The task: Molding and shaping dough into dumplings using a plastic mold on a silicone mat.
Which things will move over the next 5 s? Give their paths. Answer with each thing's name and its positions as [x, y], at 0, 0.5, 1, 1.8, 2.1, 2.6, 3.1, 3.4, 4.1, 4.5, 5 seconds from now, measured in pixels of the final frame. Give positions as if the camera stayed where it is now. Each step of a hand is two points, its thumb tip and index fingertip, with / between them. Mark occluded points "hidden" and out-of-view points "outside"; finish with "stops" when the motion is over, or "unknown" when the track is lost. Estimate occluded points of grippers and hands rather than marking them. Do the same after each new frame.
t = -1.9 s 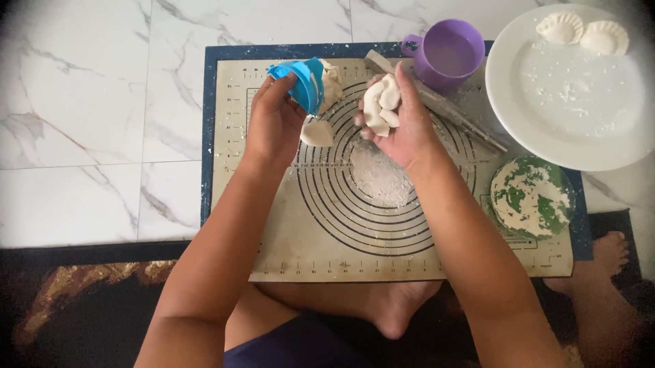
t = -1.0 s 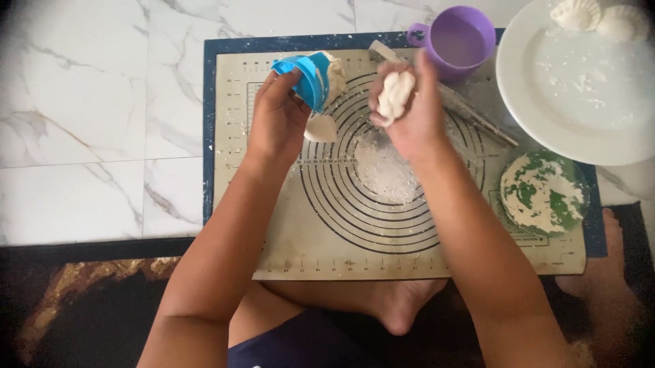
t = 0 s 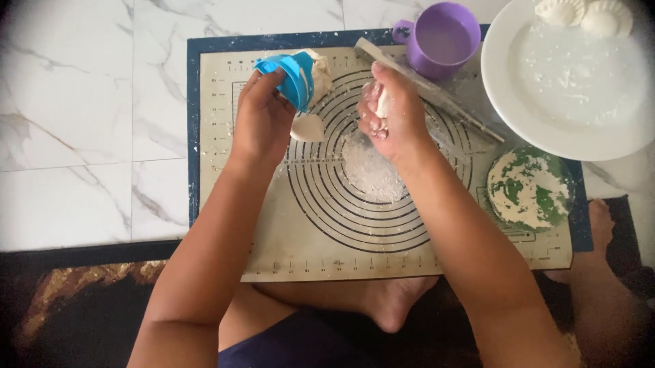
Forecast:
lump of white dough scraps: [383, 104] [380, 101] [400, 106] [360, 123] [367, 113] [351, 121] [361, 101] [350, 122] [349, 138] [317, 164] [373, 123]
right hand: [377, 69]/[378, 90] [379, 69]/[366, 62] [396, 57]/[398, 82] [370, 125]/[366, 120] [359, 110]/[355, 91] [359, 128]/[354, 121] [358, 111]/[355, 89] [352, 130]/[339, 113] [345, 148]/[337, 128] [317, 174]/[309, 152] [372, 75]/[372, 105]

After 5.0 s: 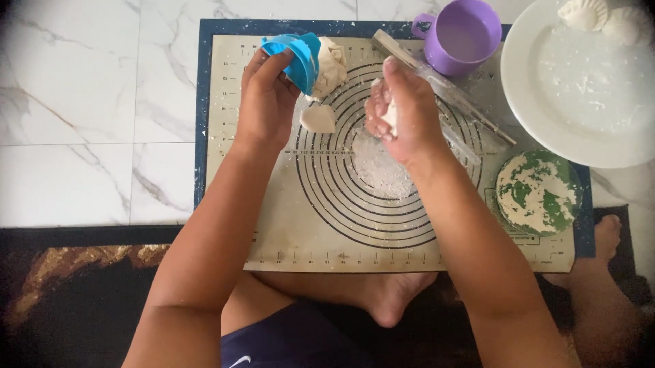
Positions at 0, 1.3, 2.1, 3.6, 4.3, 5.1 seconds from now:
blue plastic dumpling mold: [299, 59] [301, 73] [354, 69] [355, 74] [317, 43] [320, 43]
lump of white dough scraps: [390, 116] [374, 98] [370, 112] stops
white crimped dumpling: hidden [303, 73] [362, 65] [376, 68] [444, 41] [629, 21]
left hand: [283, 56]/[294, 50] [280, 75]/[291, 65] [332, 80]/[325, 61] [349, 96]/[346, 91] [292, 55]/[298, 56] [297, 54]/[302, 54]
right hand: [393, 66]/[390, 97] [356, 98]/[357, 88] [363, 89]/[364, 71] [364, 83]/[383, 44] [453, 54]/[451, 11] [623, 35]/outside

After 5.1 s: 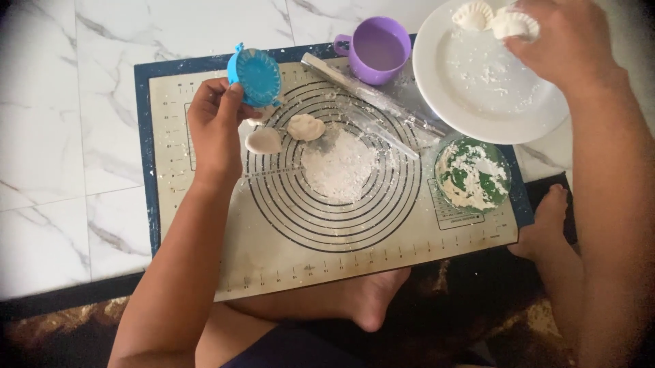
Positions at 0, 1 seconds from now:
white crimped dumpling: [515, 26] [503, 33]
right hand: [514, 37]/[521, 6] [525, 38]/[516, 20]

